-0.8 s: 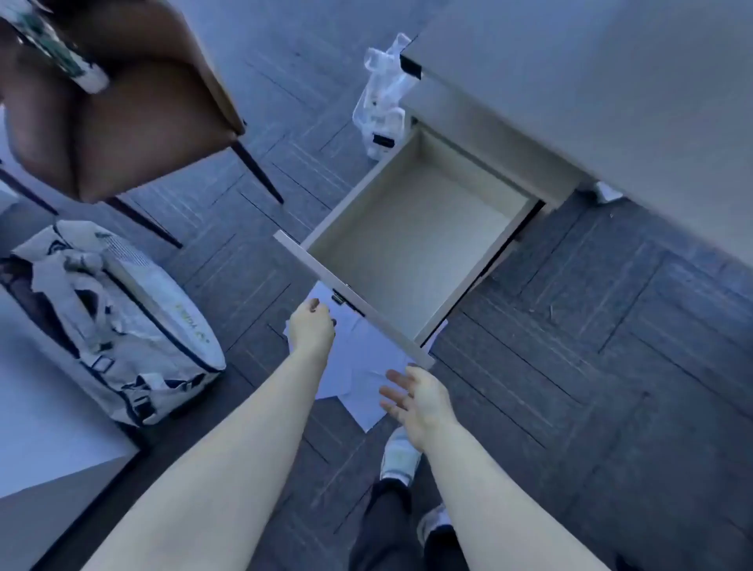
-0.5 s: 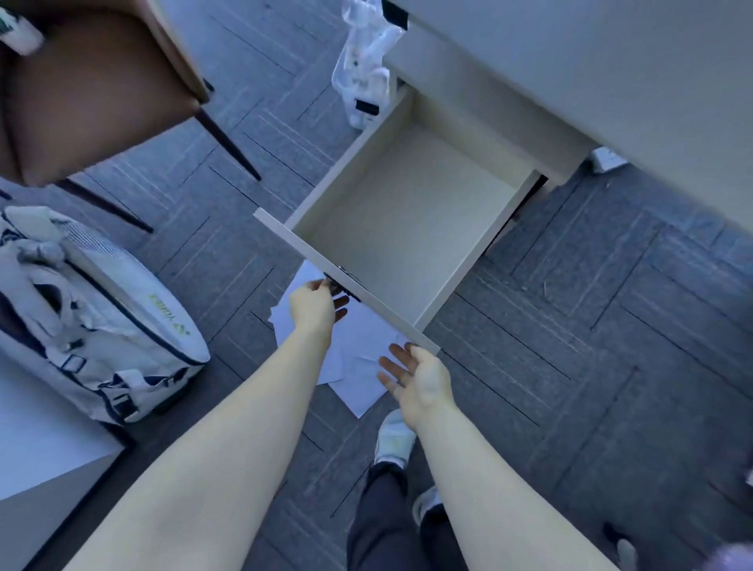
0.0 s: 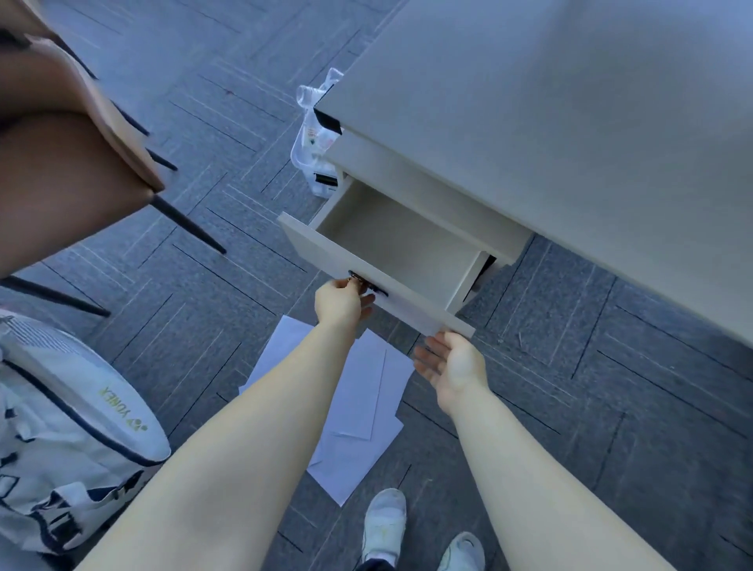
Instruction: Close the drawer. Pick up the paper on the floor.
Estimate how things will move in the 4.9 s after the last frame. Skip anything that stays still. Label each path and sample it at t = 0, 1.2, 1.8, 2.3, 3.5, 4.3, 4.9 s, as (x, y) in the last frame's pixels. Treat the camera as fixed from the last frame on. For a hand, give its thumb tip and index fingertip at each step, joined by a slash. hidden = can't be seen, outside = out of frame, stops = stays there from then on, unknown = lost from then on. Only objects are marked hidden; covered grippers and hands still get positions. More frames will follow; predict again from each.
grey cabinet drawer: (388, 261) (415, 236) (408, 233) stops
stack of white paper sheets: (353, 400) (353, 400) (353, 400) (353, 400) (300, 394) (305, 384) (302, 446)
left hand: (353, 283)/(361, 285) (386, 228)/(386, 228) (379, 259)/(378, 269) (306, 426)/(307, 437) (266, 419)/(261, 419) (285, 396)/(277, 400) (275, 469)/(270, 466)
right hand: (442, 337)/(431, 336) (492, 262)/(472, 264) (452, 267)/(446, 268) (365, 364)/(363, 364) (339, 380)/(340, 382) (316, 367)/(314, 363) (345, 417)/(340, 401)

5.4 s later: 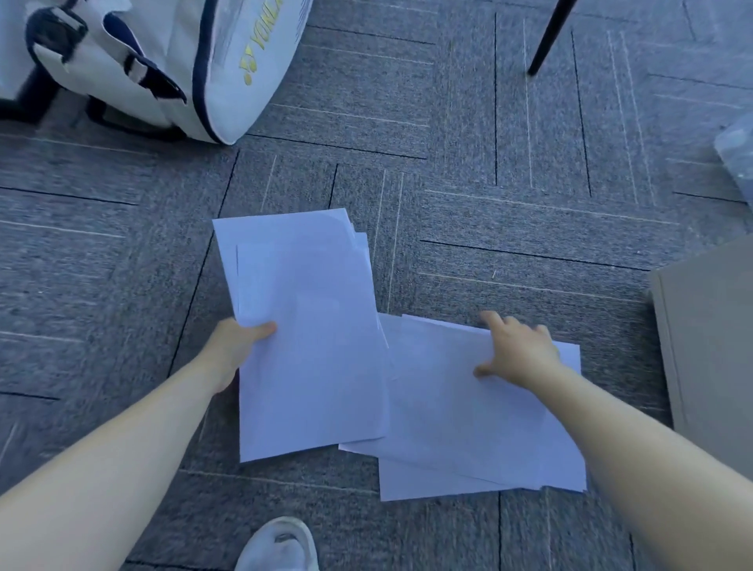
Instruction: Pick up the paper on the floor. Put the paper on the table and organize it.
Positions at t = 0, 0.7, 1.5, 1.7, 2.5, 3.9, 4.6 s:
stack of white paper sheets: (329, 353) (352, 351) hidden hidden hidden hidden hidden
left hand: (277, 325)/(275, 315) (289, 317)/(289, 309) unknown
right hand: (474, 368)/(484, 317) (514, 365)/(512, 353) unknown

